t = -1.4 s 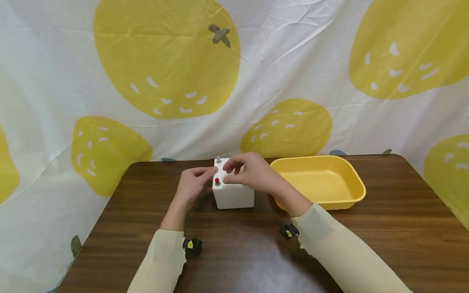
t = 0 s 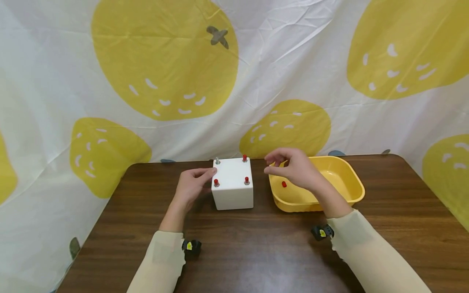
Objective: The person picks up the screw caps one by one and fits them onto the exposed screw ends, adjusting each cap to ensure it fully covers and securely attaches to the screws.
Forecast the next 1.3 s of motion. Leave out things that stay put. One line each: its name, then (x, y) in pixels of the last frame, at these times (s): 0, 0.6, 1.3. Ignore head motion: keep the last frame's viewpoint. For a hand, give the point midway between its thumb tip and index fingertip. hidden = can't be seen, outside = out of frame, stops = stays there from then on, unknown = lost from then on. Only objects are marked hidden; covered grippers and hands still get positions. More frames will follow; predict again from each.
right hand: (266, 165) (276, 167) (280, 175)

